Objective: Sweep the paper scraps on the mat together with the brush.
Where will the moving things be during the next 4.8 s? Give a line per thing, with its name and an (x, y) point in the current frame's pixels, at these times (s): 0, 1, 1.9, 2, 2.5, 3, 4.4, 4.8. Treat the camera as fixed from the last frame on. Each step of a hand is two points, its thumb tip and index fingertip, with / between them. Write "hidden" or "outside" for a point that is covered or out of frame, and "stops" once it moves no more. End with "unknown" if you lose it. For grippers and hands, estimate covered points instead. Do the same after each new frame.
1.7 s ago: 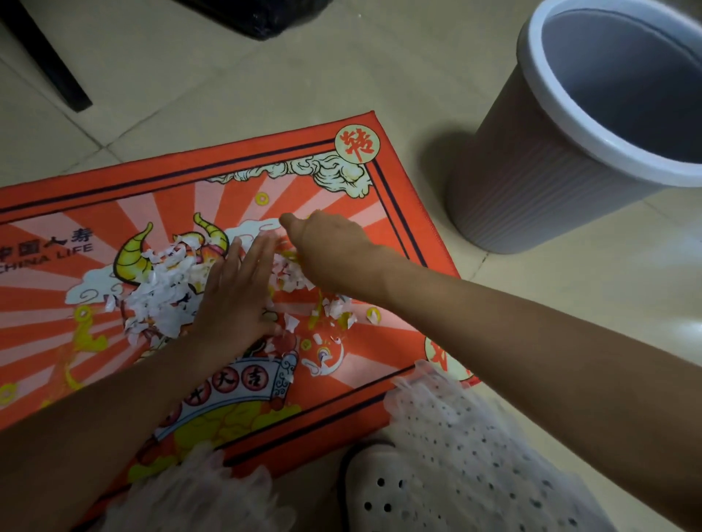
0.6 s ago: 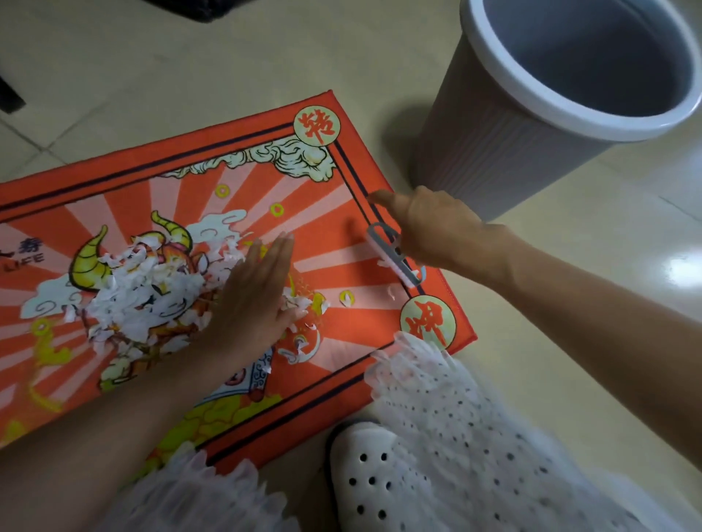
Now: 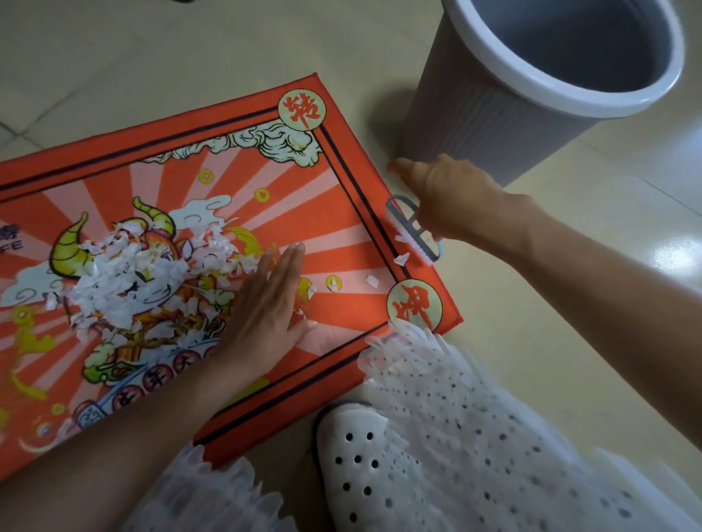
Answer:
small blue hand brush: (412, 230) (327, 249) (244, 290) (230, 288) (189, 283) (250, 265) (220, 273) (272, 261)
left hand: (316, 320)/(299, 244) (296, 330)/(270, 245) (247, 360)/(188, 271) (234, 364)/(171, 273) (208, 371)/(130, 287) (236, 358)/(173, 272) (228, 359)/(162, 274) (228, 366)/(167, 278)
right hand: (425, 198)/(396, 160) (336, 216)/(308, 178) (228, 237)/(202, 196) (215, 236)/(194, 204) (158, 230)/(152, 216) (244, 225)/(221, 203) (239, 239)/(201, 230) (296, 235)/(247, 218)

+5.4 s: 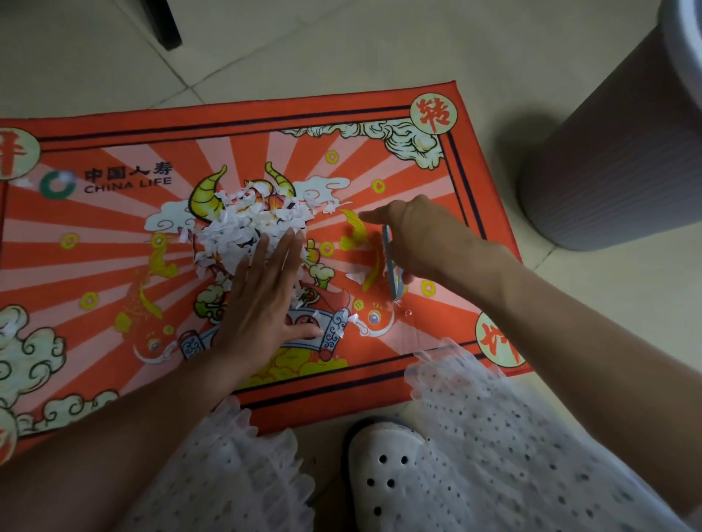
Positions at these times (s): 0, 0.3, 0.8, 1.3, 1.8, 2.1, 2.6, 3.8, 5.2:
small blue hand brush: (392, 261) (375, 258) (327, 259) (362, 240) (331, 288) (306, 258) (429, 305) (320, 308) (278, 257)
left hand: (322, 334)/(296, 240) (318, 333)/(289, 239) (315, 323)/(283, 235) (319, 331)/(290, 238) (306, 347)/(275, 246) (290, 335)/(253, 239) (319, 341)/(293, 239) (299, 340)/(267, 245) (268, 335)/(228, 245)
right hand: (400, 240)/(362, 204) (381, 237)/(348, 212) (319, 203)/(308, 204) (373, 207)/(358, 206) (334, 246)/(326, 246) (307, 208)/(300, 212) (426, 276)/(413, 263) (312, 259)/(307, 252) (280, 223)/(275, 210)

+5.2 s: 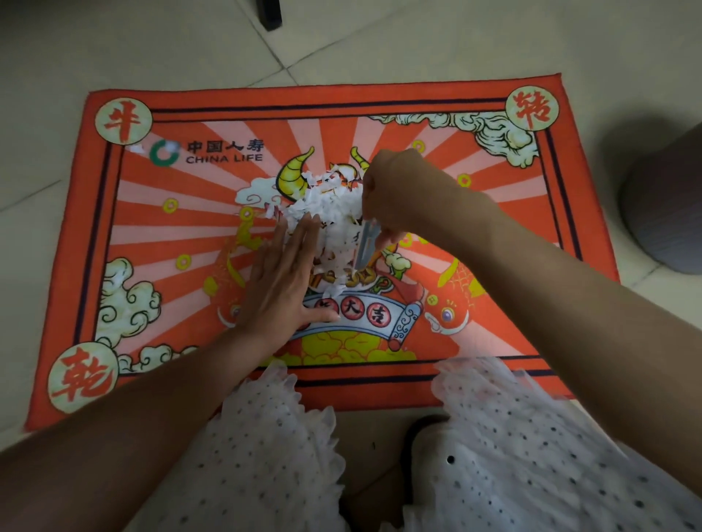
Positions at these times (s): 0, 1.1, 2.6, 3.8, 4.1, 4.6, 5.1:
small blue hand brush: (365, 241) (313, 253) (314, 235) (444, 130) (425, 160) (383, 182) (386, 145)
pile of white paper scraps: (329, 223) (331, 228) (343, 214) stops
left hand: (345, 317)/(314, 224) (297, 320)/(232, 231) (310, 312)/(251, 223) (354, 278)/(318, 190) (350, 283)/(314, 196) (352, 286)/(315, 197) (346, 287)/(307, 199)
right hand: (373, 208)/(368, 195) (310, 219)/(284, 220) (314, 204)/(290, 197) (462, 114)/(450, 92) (417, 132)/(420, 117) (386, 146)/(378, 135) (389, 106)/(381, 85)

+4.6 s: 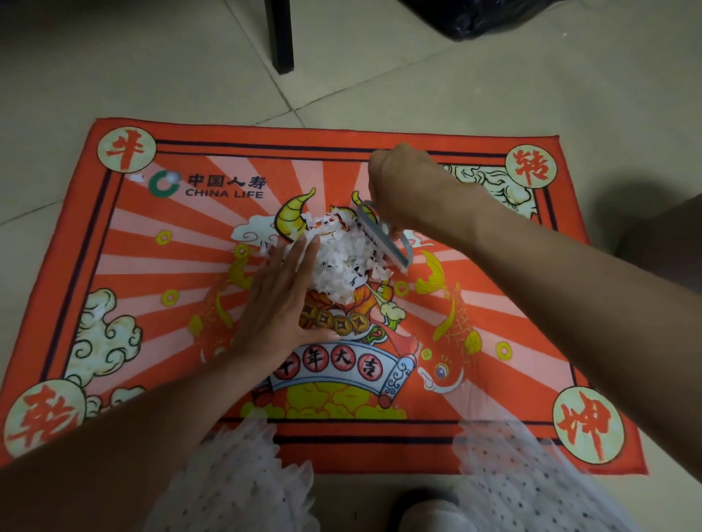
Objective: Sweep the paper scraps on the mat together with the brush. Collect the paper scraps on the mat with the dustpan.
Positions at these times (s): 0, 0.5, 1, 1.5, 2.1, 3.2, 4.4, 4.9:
small blue hand brush: (383, 234) (387, 198) (339, 197) (346, 188) (301, 214) (270, 243) (257, 223) (121, 259)
pile of white paper scraps: (346, 256) (340, 257) (341, 258) (336, 258) (331, 257) (333, 261) (321, 272) (321, 272)
left hand: (343, 337)/(313, 243) (338, 337)/(304, 244) (339, 332)/(304, 238) (334, 327)/(282, 240) (311, 322)/(253, 249) (295, 319)/(230, 250) unknown
right hand: (387, 199)/(380, 188) (393, 162)/(386, 140) (329, 177)/(328, 160) (347, 158)/(338, 134) (307, 173)/(292, 173) (265, 191)/(244, 195) (255, 185)/(251, 169) (115, 246)/(102, 220)

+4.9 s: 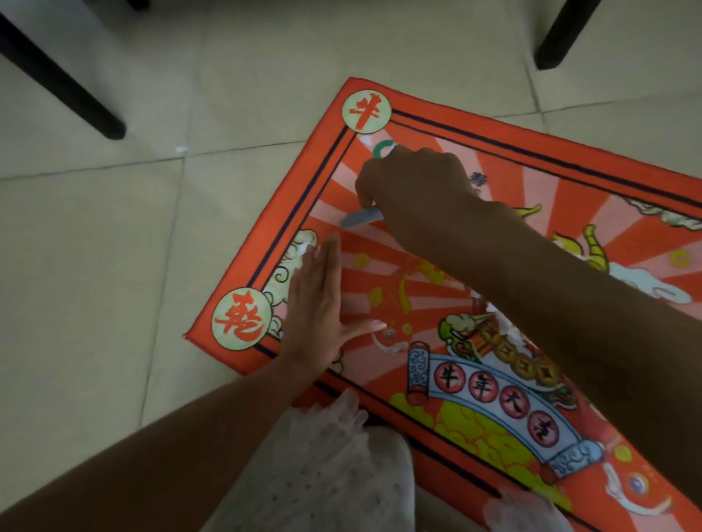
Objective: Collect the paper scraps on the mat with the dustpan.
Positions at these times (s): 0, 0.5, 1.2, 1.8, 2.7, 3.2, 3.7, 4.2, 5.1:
small blue hand brush: (363, 217) (172, 268) (62, 409) (57, 423) (210, 229) (403, 157) (561, 206) (594, 242) (562, 248)
small blue dustpan: hidden outside outside outside (193, 300) (345, 244) (421, 308) (442, 333) (460, 337)
left hand: (388, 323)/(335, 239) (251, 354)/(180, 304) (192, 501)/(99, 465) (192, 467)/(98, 432) (270, 295)/(200, 232) (397, 269)/(356, 188) (452, 351)/(456, 243) (467, 377)/(486, 251) (430, 307)/(435, 241)
right hand: (368, 205)/(362, 176) (185, 250)/(172, 230) (79, 381)/(41, 365) (63, 403)/(41, 380) (250, 202)/(212, 178) (448, 140)/(421, 106) (637, 200)/(604, 148) (676, 244)/(647, 184) (637, 249)/(608, 195)

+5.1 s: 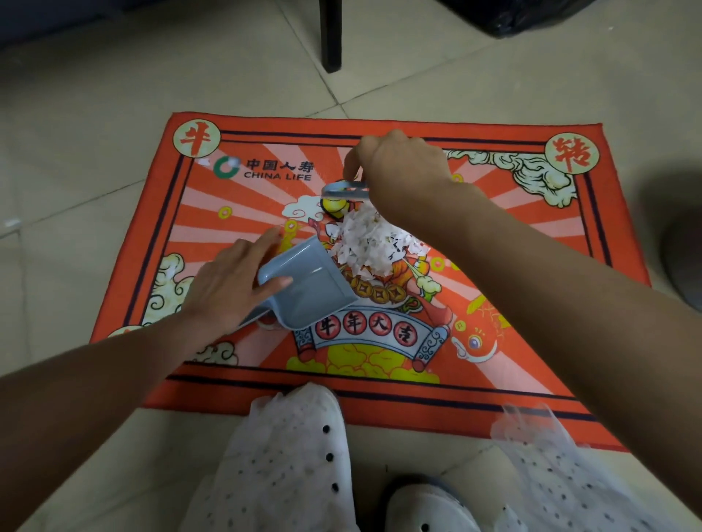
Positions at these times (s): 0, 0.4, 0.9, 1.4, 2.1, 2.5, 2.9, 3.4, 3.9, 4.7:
small blue hand brush: (347, 192) (317, 238) (317, 224) (397, 172) (406, 197) (413, 191) (372, 206) (346, 220) (349, 238) (368, 202)
small blue dustpan: (305, 284) (308, 288) (303, 286) (307, 283) (322, 269) (325, 275) (328, 277) (329, 276) (328, 275) (318, 283)
pile of white paper scraps: (374, 241) (374, 241) (374, 241) (374, 241) (374, 235) (375, 235) (358, 246) (345, 264) (345, 266) (324, 281)
left hand: (289, 276)/(277, 222) (298, 292)/(280, 234) (281, 287)/(258, 244) (281, 281)/(270, 244) (316, 280)/(284, 228) (325, 321)/(290, 235) (331, 318)/(293, 236) (333, 318)/(288, 232) (332, 320)/(286, 233) (329, 323)/(285, 251)
right hand: (385, 175)/(358, 146) (349, 216)/(292, 176) (361, 211)/(313, 156) (372, 152)/(403, 141) (405, 192)/(432, 192) (398, 190)/(420, 196) (362, 203)/(381, 192) (338, 222)/(351, 207) (342, 229)/(331, 208) (349, 170)/(356, 161)

